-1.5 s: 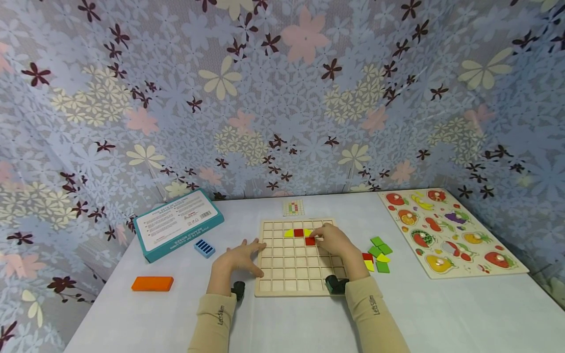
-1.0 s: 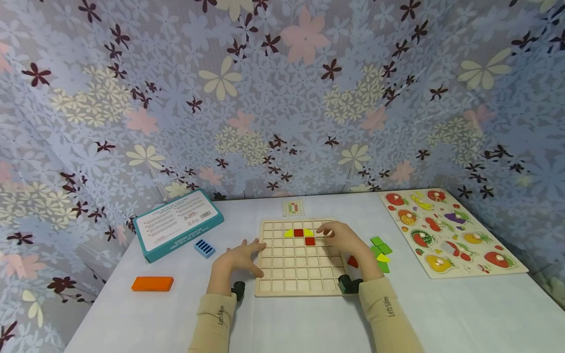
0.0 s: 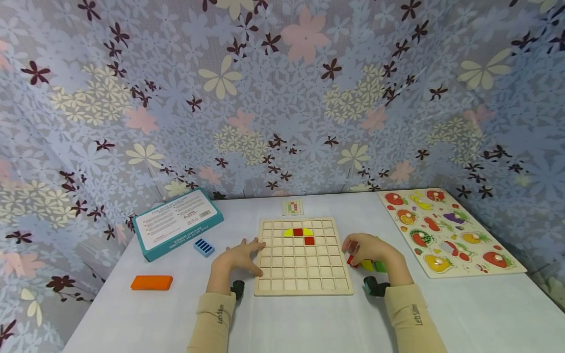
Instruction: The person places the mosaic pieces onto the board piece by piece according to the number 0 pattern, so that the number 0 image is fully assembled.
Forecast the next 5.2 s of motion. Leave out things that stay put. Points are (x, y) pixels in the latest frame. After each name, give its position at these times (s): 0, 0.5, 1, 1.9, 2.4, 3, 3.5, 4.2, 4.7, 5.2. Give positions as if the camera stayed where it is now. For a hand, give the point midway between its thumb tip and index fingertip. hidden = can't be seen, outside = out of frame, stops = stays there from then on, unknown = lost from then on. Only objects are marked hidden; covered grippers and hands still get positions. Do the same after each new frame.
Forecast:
red square mosaic tile: (351, 260) (351, 255) (351, 249) (346, 241) (340, 241) (329, 241) (317, 240) (311, 247) stops
right hand: (353, 256) (355, 254) (355, 251) (348, 238) (345, 236) (333, 236) (323, 234) (320, 242) (320, 246) (320, 247)

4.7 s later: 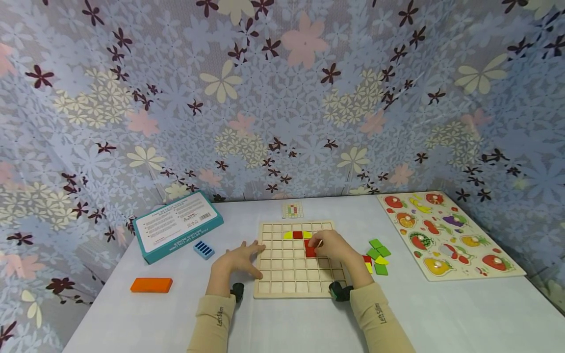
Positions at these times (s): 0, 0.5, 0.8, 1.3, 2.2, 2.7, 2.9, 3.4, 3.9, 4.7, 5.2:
red square mosaic tile: (367, 259) (367, 259) (367, 259) (367, 259) (367, 259) (363, 258) (362, 255) (356, 248) (345, 245) (324, 250) (314, 254)
right hand: (319, 248) (320, 250) (320, 249) (339, 247) (367, 256) (369, 258) (366, 254) (358, 245) (351, 241) (332, 243) (322, 249)

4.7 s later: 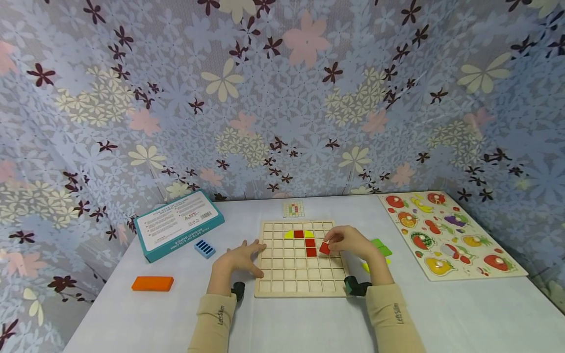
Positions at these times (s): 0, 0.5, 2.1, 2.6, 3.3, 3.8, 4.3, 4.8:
red square mosaic tile: (325, 249) (315, 253) (313, 262) stops
yellow quarter-circle mosaic tile: (365, 267) (365, 267) (365, 267) (365, 267) (365, 267) (367, 267) (358, 261) (354, 253)
right hand: (333, 243) (323, 248) (321, 257) (333, 251) (361, 257) (372, 268) (364, 262) (358, 254)

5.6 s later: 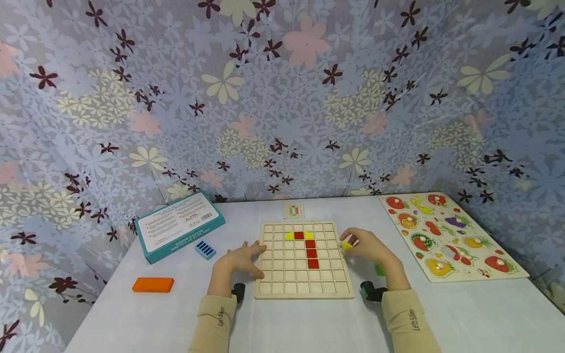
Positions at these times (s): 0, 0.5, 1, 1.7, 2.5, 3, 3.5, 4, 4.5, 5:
yellow quarter-circle mosaic tile: (346, 245) (335, 251) (324, 255) (315, 272) stops
right hand: (349, 245) (343, 247) (329, 250) (324, 268) (323, 268) (335, 259) (355, 252) (374, 253) (381, 256) (381, 255)

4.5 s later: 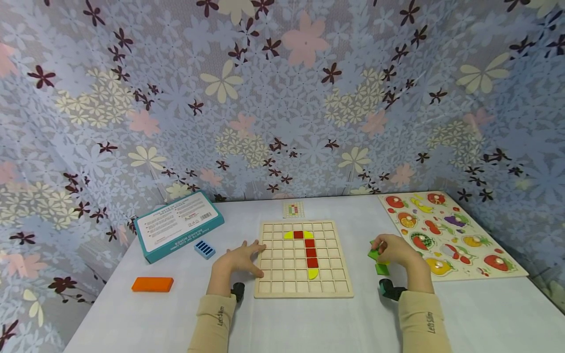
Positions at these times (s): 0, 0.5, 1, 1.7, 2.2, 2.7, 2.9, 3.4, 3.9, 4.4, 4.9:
green square mosaic tile: (373, 255) (374, 254) (373, 255) (368, 254) (366, 252) (355, 248) (347, 246) (335, 251) (323, 253) (308, 262) (301, 273)
right hand: (381, 255) (380, 254) (379, 255) (373, 252) (370, 251) (359, 245) (354, 245) (342, 245) (329, 248) (314, 257) (308, 267)

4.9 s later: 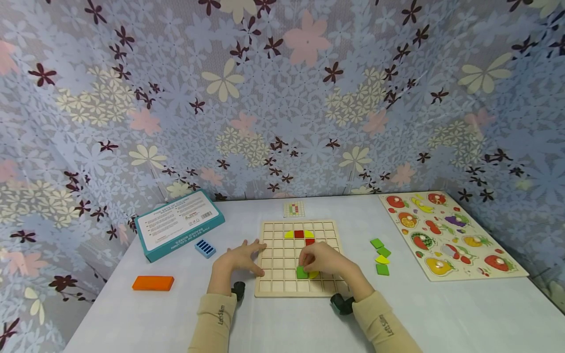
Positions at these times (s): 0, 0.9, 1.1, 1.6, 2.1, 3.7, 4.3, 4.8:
yellow quarter-circle mosaic tile: (382, 260) (382, 260) (382, 260) hidden hidden (363, 250) (343, 247) (327, 248)
right hand: (309, 267) (315, 265) (320, 261) (346, 251) (379, 255) (366, 250) (346, 245) (330, 246)

